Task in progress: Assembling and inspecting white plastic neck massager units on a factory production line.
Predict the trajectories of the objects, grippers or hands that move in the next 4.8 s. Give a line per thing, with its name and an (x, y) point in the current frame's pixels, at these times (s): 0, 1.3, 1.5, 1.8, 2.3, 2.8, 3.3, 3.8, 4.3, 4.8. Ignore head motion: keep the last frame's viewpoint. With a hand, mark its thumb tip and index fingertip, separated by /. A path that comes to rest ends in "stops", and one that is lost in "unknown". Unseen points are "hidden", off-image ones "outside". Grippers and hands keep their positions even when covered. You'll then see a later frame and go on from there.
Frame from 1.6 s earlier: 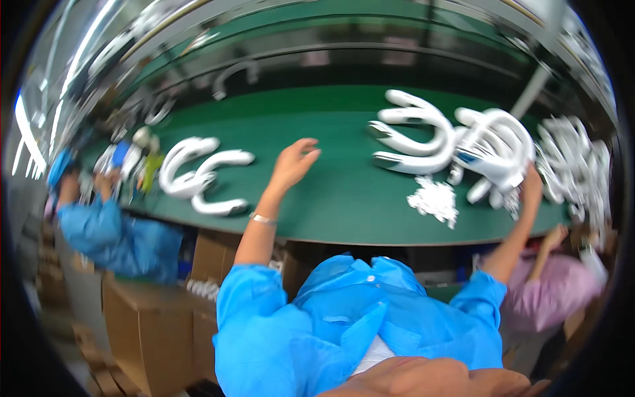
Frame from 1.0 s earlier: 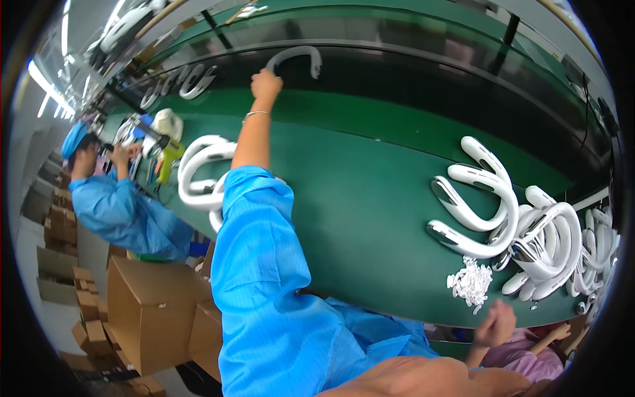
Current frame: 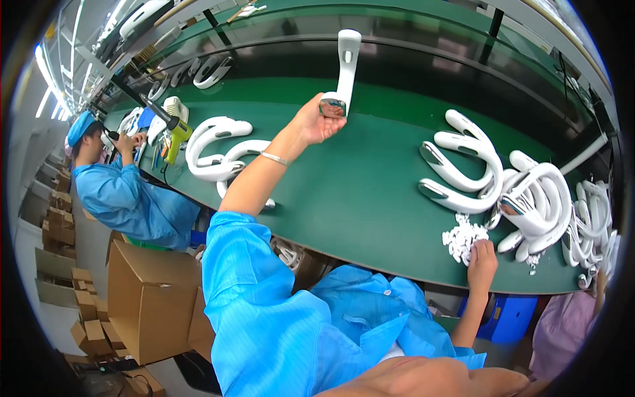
white U-shaped neck massager: (344, 79) (347, 157) (351, 172) (404, 247) (432, 291) (450, 288) (445, 295) (406, 180) (400, 155) (387, 153)
white U-shaped neck massager: (210, 75) (210, 75) (210, 75) (210, 75) (210, 75) (210, 75) (210, 75) (210, 75) (210, 75) (278, 70)
small white plastic cap: hidden hidden hidden (465, 244) (444, 252) (422, 259) hidden hidden hidden hidden
left hand: (322, 94)/(338, 113) (344, 165)/(340, 168) (352, 175)/(358, 178) (394, 247)/(396, 228) (420, 264)/(425, 237) (421, 267)/(423, 246) (421, 269)/(427, 253) (385, 172)/(386, 174) (388, 144)/(378, 138) (271, 78)/(265, 76)
right hand: (476, 251)/(478, 248) (492, 247)/(494, 242) (487, 248)/(490, 242) (470, 250)/(473, 242) (441, 261)/(436, 254) (428, 267)/(429, 262) (427, 265)/(437, 250) (454, 255)/(461, 243) (473, 235)/(469, 219) (478, 236)/(480, 227)

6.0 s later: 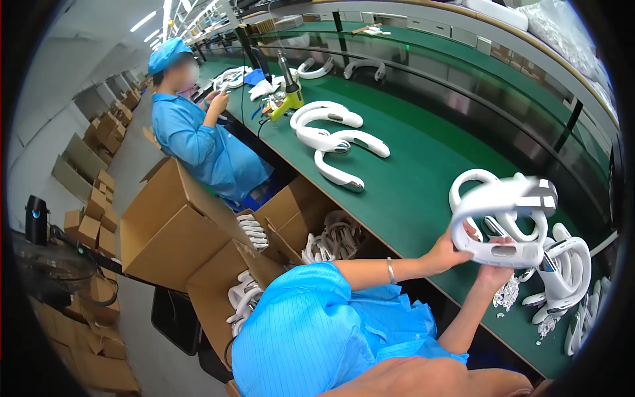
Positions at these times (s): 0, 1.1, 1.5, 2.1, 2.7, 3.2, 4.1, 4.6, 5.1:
white U-shaped neck massager: (491, 220) (463, 254) (483, 261) (483, 266) (521, 202) (507, 193) (495, 187) stops
white U-shaped neck massager: (364, 66) (364, 66) (364, 66) (364, 66) (364, 66) (364, 66) (426, 87) (443, 97) (430, 145)
small white plastic cap: hidden hidden hidden hidden hidden hidden hidden (515, 304) (496, 258)
left hand: (469, 256)/(472, 228) (444, 264)/(449, 249) (443, 273)/(454, 255) (450, 265)/(459, 260) (491, 188)/(486, 180) (491, 180)/(483, 169) (408, 97)/(405, 97) (430, 116)/(438, 126) (442, 162)/(441, 173)
right hand: (516, 253)/(512, 242) (457, 262)/(457, 254) (449, 267)/(449, 263) (451, 273)/(458, 255) (509, 296)/(514, 291) (511, 302)/(517, 291) (504, 312)/(508, 301) (521, 308)/(522, 301) (498, 266)/(498, 260)

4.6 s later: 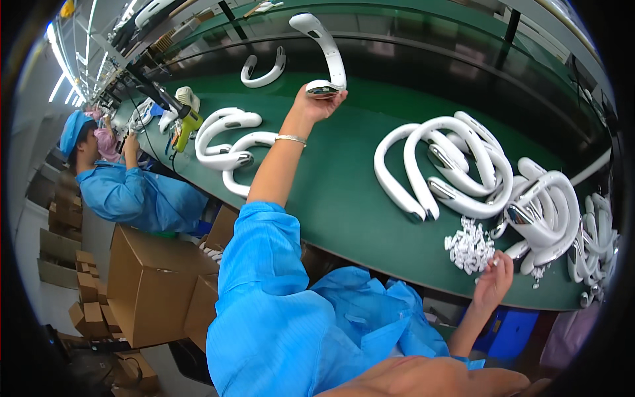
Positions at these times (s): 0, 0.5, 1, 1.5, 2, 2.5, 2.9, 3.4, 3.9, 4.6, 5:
white U-shaped neck massager: (329, 60) (306, 174) (345, 243) (398, 301) (400, 306) (403, 296) (411, 288) (416, 291) (427, 287) (432, 182) (487, 143)
small white plastic cap: (493, 261) (450, 233) (391, 228) (388, 238) (390, 244) (391, 249) (394, 256) hidden hidden hidden hidden
left hand: (326, 84)/(341, 90) (348, 139)/(353, 151) (373, 213)/(373, 216) (393, 252)/(397, 232) (392, 252)/(404, 244) (383, 240)/(402, 242) (387, 251)/(405, 242) (395, 262)/(409, 249) (399, 271)/(410, 255) (435, 173)/(434, 176) (459, 136)/(451, 125)
right hand: (501, 264)/(501, 256) (454, 241)/(453, 233) (401, 234)/(399, 229) (396, 248)/(396, 242) (397, 259)/(407, 233) (400, 264)/(399, 252) (397, 266)/(398, 260) (408, 267)/(413, 249) (413, 269)/(417, 249) (458, 263)/(471, 242) (479, 263)/(482, 251)

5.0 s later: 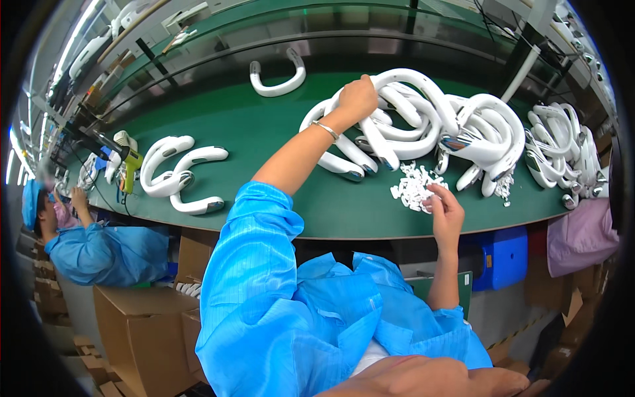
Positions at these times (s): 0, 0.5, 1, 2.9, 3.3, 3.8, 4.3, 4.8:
white U-shaped neck massager: (402, 91) (382, 89) (374, 89) stops
white U-shaped neck massager: (279, 83) (279, 83) (311, 82) (255, 161) (288, 165) (313, 163) (329, 203) (360, 209)
small white plastic cap: hidden hidden hidden (373, 201) (347, 190) (343, 189) (353, 195) (346, 217)
left hand: (375, 96)/(366, 89) (370, 90)/(358, 83) (300, 92)/(308, 78) (260, 193)/(266, 187) (303, 195)/(313, 195) (317, 196)/(327, 196) (339, 213)/(339, 192) (347, 227)/(340, 189)
right hand: (435, 200)/(433, 188) (436, 193)/(431, 183) (452, 188)/(450, 176) (381, 205)/(378, 196) (355, 193)/(350, 190) (351, 192)/(345, 192) (362, 199)/(355, 193) (362, 215)/(360, 209)

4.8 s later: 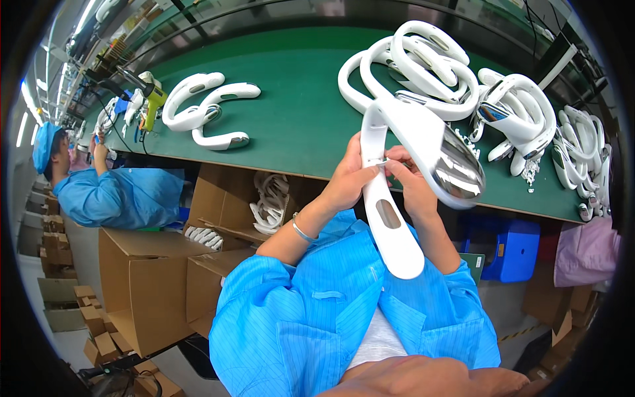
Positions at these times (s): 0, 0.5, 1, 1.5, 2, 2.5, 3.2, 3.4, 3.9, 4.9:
white U-shaped neck massager: (402, 144) (412, 181) (424, 172) (467, 40) (441, 48) stops
white U-shaped neck massager: (182, 101) (182, 101) (182, 101) (182, 101) (182, 101) (190, 98) (338, 125) (388, 133) (380, 107) (420, 139)
small white plastic cap: hidden hidden hidden hidden hidden hidden hidden hidden (479, 142) (404, 157)
left hand: (380, 170)/(376, 133) (389, 185)/(387, 150) (394, 159)/(394, 133) (432, 41)/(429, 33) (349, 52)/(339, 39) (178, 109)/(179, 116) (337, 133)/(341, 131) (388, 143)/(390, 136) (393, 136)/(407, 140) (408, 170)/(408, 148)
right hand: (395, 162)/(394, 156) (396, 180)/(394, 167) (405, 175)/(410, 156) (464, 113)/(486, 98) (465, 114)/(478, 96) (486, 175)/(488, 166) (467, 168)/(468, 160) (465, 164)/(466, 160) (480, 147)/(480, 139) (411, 158)/(406, 161)

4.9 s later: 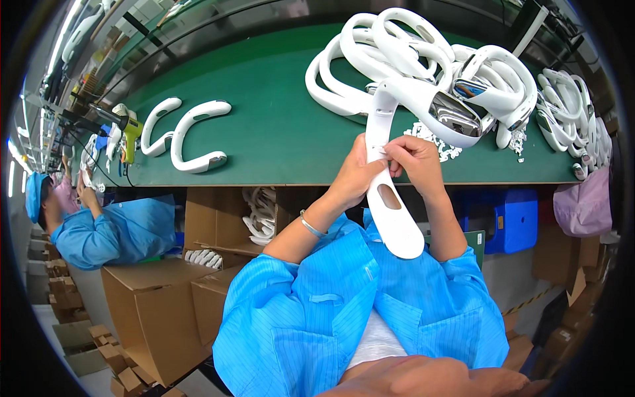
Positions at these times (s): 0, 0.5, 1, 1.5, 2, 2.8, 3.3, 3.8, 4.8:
white U-shaped neck massager: (397, 129) (405, 136) (402, 138) (405, 138) (414, 146) (429, 189) (441, 191) (299, 115) (288, 78)
small white plastic cap: (383, 150) (390, 153) (400, 152) (388, 159) (389, 166) hidden hidden hidden hidden
left hand: (389, 163)/(386, 140) (389, 167)/(386, 143) (388, 171)/(383, 144) (394, 176)/(393, 150) (394, 180)/(394, 150) (395, 185)/(395, 159) (403, 188)/(403, 164) (293, 113)/(291, 110) (180, 155)/(175, 157)
right hand: (390, 150)/(386, 154) (395, 155)/(391, 154) (411, 154)/(407, 150) (394, 163)/(393, 155) (398, 172)/(392, 168) (407, 184)/(412, 155) (404, 186)/(411, 158) (466, 150)/(465, 139) (463, 132)/(462, 124)

